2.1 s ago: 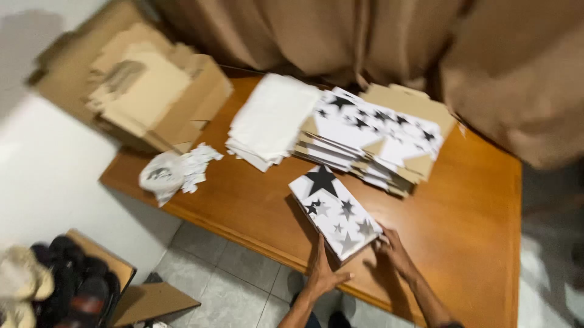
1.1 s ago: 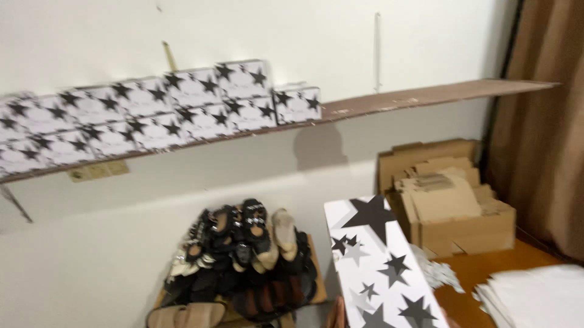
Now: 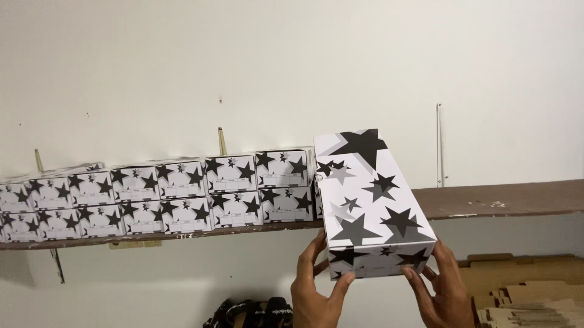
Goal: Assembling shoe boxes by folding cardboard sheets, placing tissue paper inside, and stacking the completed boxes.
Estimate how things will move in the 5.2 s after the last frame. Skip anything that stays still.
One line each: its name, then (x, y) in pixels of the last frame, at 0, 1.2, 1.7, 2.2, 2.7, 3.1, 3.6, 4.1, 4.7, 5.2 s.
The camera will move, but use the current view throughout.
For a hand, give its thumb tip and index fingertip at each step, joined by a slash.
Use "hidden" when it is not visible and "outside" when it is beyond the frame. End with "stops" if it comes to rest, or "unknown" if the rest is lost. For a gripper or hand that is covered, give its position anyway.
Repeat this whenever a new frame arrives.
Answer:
closed white shoe box with black stars: (371, 202) (334, 151) (328, 154) (324, 156) hidden hidden hidden hidden hidden hidden
left hand: (353, 275)/(321, 234) (322, 169)/(310, 154) (317, 181)/(315, 171) (325, 248)/(315, 229) outside outside unknown
right hand: (408, 270)/(424, 235) (355, 172)/(359, 153) (348, 182)/(353, 162) (373, 236)/(385, 206) outside outside unknown

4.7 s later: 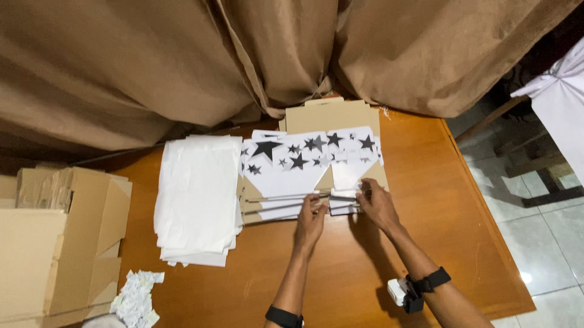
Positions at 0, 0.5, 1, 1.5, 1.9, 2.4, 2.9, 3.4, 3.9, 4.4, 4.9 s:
foldable star-printed cardboard shoe box blank: (310, 161) (311, 166) (314, 165) (311, 157) (337, 169) (335, 215) (323, 268) (311, 267) (305, 274) (308, 268) (309, 270)
left hand: (323, 203)/(318, 197) (338, 196)/(330, 189) (341, 199)/(329, 192) (317, 207)/(303, 205) (313, 218)/(294, 199) (318, 278)/(289, 243) outside/(285, 297) (283, 320)/(265, 274) (283, 310)/(272, 269) (308, 309)/(289, 267) (310, 292)/(290, 258)
right hand: (357, 194)/(364, 180) (352, 199)/(361, 174) (354, 195)/(353, 178) (373, 189)/(373, 184) (398, 231)/(397, 227) (421, 279)/(424, 262) (401, 300)/(401, 288) outside/(362, 268) outside/(319, 276) (313, 322)/(312, 277) outside/(316, 323)

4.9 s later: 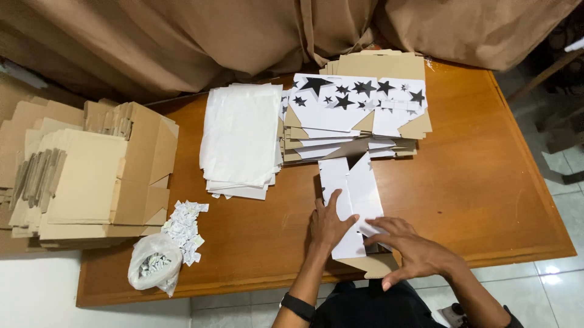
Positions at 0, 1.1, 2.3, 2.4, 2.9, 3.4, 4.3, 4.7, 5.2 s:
foldable star-printed cardboard shoe box blank: (352, 208) (353, 208) (347, 203) (349, 203) (341, 202) (354, 207) (353, 212) stops
left hand: (359, 219)/(338, 190) (355, 215)/(337, 189) (348, 213)/(330, 186) (349, 213)/(330, 186) (344, 212)/(325, 184) (355, 218)/(334, 190) (352, 210)/(335, 194) (355, 210)/(338, 191) (358, 210)/(334, 188)
right hand: (382, 284)/(365, 246) (368, 233)/(369, 224) (362, 228)/(366, 216) (363, 229)/(367, 214) (358, 229)/(361, 216) (368, 230)/(372, 215) (365, 179)/(346, 175) (374, 188)/(350, 181) (369, 192)/(360, 176)

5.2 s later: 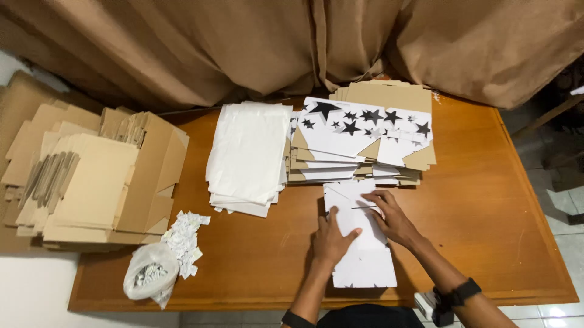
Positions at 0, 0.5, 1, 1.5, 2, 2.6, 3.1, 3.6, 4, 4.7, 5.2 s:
foldable star-printed cardboard shoe box blank: (359, 234) (338, 235) (342, 240) (351, 237) (358, 184) (361, 205) (368, 205) stops
left hand: (359, 231)/(336, 207) (357, 191)/(332, 170) (321, 190)/(307, 190) (292, 217)/(289, 219) (321, 224)/(296, 193) (333, 246)/(310, 223) (335, 246)/(304, 222) (308, 246)/(282, 231) (280, 253)/(254, 241) (248, 217)/(240, 205) (255, 203)/(250, 195)
right hand: (371, 214)/(363, 198) (380, 251)/(381, 266) (370, 270)/(362, 263) (412, 257)/(410, 252) (417, 225)/(422, 224) (408, 253)/(418, 233) (400, 248)/(415, 219) (345, 239)/(346, 210) (298, 243)/(295, 216) (254, 213)/(255, 196) (266, 200)/(260, 178)

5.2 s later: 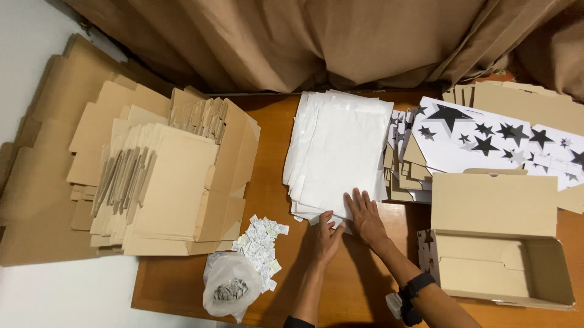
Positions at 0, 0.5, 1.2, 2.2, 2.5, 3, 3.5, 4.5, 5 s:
white tissue paper sheet: (343, 155) (345, 161) (357, 174) (382, 196) (458, 220) (529, 257) (517, 277) (517, 269) (495, 261)
left hand: (343, 224)/(332, 211) (343, 234)/(336, 234) (339, 241)/(342, 242) (330, 269)/(322, 243) (391, 259)/(357, 239) (452, 267)/(439, 261) (441, 279)/(434, 286) (440, 277)/(433, 282) (421, 272)/(406, 270)
right hand: (352, 220)/(348, 193) (356, 227)/(351, 222) (367, 233)/(374, 233) (432, 242)/(428, 236) (552, 235)/(549, 226) (580, 278)/(582, 270) (564, 288)/(565, 281) (562, 277)/(578, 263) (558, 272)/(577, 255)

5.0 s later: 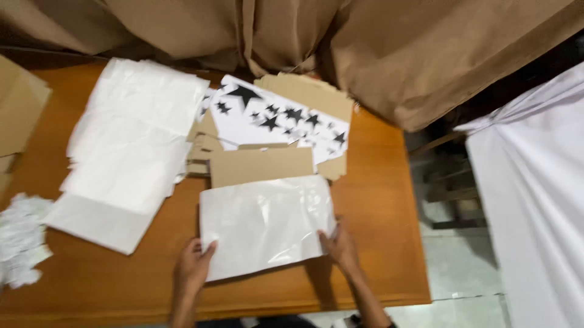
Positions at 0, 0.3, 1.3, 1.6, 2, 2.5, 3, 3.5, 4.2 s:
white tissue paper sheet: (266, 225) (274, 232) (272, 237) (273, 240) (273, 243) (277, 239) (276, 234) (276, 240) (276, 240)
left hand: (217, 246)/(209, 248) (217, 247)/(201, 239) (254, 256)/(254, 222) (242, 261)/(254, 227) (241, 262)/(255, 225) (245, 256)/(258, 222) (247, 253)/(244, 239) (79, 312)/(80, 301) (47, 294)/(42, 288)
right hand: (322, 232)/(337, 217) (321, 238)/(340, 214) (294, 257)/(286, 215) (293, 258)/(285, 216) (299, 259)/(285, 220) (296, 256)/(289, 221) (278, 244)/(272, 226) (112, 304)/(111, 282) (32, 297)/(25, 281)

